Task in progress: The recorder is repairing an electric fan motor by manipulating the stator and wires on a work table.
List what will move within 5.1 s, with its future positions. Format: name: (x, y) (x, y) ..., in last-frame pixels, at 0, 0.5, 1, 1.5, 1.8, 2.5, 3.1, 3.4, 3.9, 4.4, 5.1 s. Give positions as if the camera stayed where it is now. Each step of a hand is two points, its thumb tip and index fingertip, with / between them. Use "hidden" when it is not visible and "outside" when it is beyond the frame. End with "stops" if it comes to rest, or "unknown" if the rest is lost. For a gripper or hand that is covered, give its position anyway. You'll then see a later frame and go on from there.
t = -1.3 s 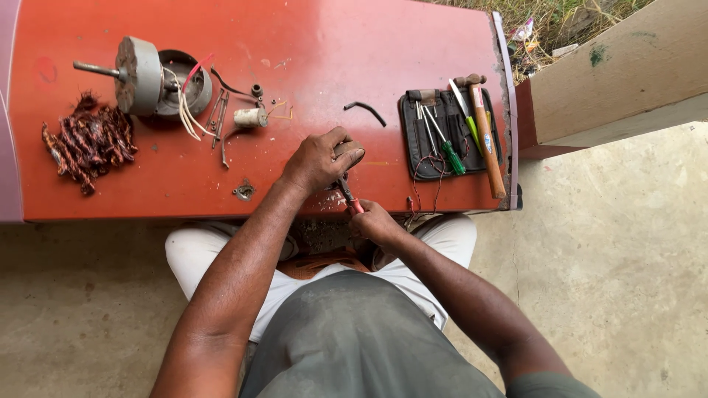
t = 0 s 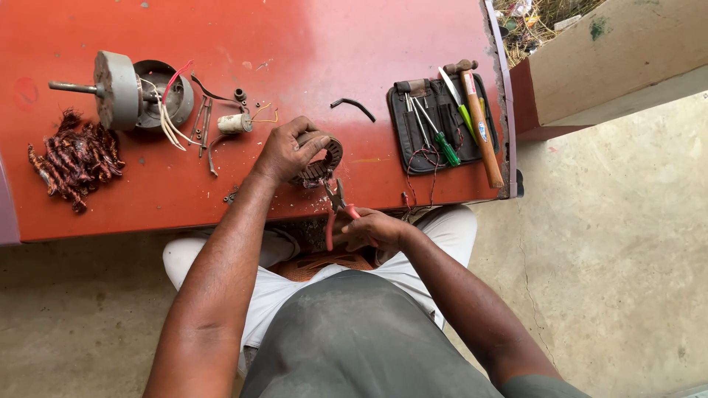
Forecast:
slotted metal stator ring: (319, 157) (314, 157) (314, 154) (307, 154) stops
red-handled pliers: (337, 210) (364, 220) (384, 179) stops
left hand: (328, 140)/(321, 138) (317, 127)/(314, 126) (313, 149)/(309, 139) (306, 178)/(306, 174) (300, 175)/(299, 176) (295, 178)/(296, 171) (299, 175)/(297, 166) (302, 176)/(300, 157) (313, 175)/(303, 170) (315, 177)/(310, 166) (309, 168)/(301, 165)
right hand: (348, 229)/(340, 213) (372, 244)/(351, 221) (344, 172)/(349, 146) (325, 164)/(323, 162) (328, 160)/(325, 158) (332, 159)/(328, 155) (328, 164)/(326, 155) (329, 163)/(327, 146) (327, 168)/(320, 150) stops

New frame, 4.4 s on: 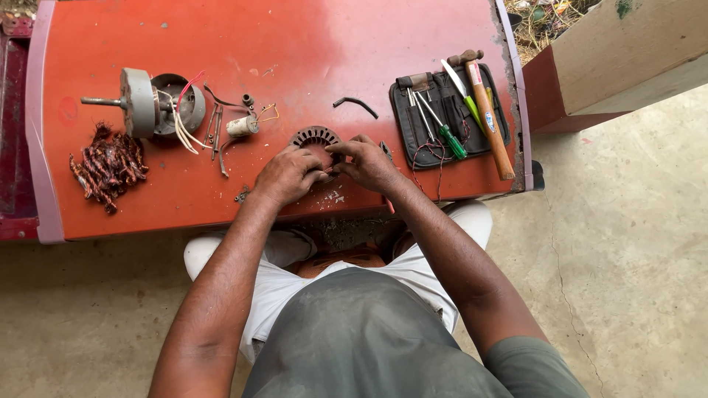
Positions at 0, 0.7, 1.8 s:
right hand: (337, 169)/(328, 147) (334, 167)/(328, 148) (364, 164)/(373, 137)

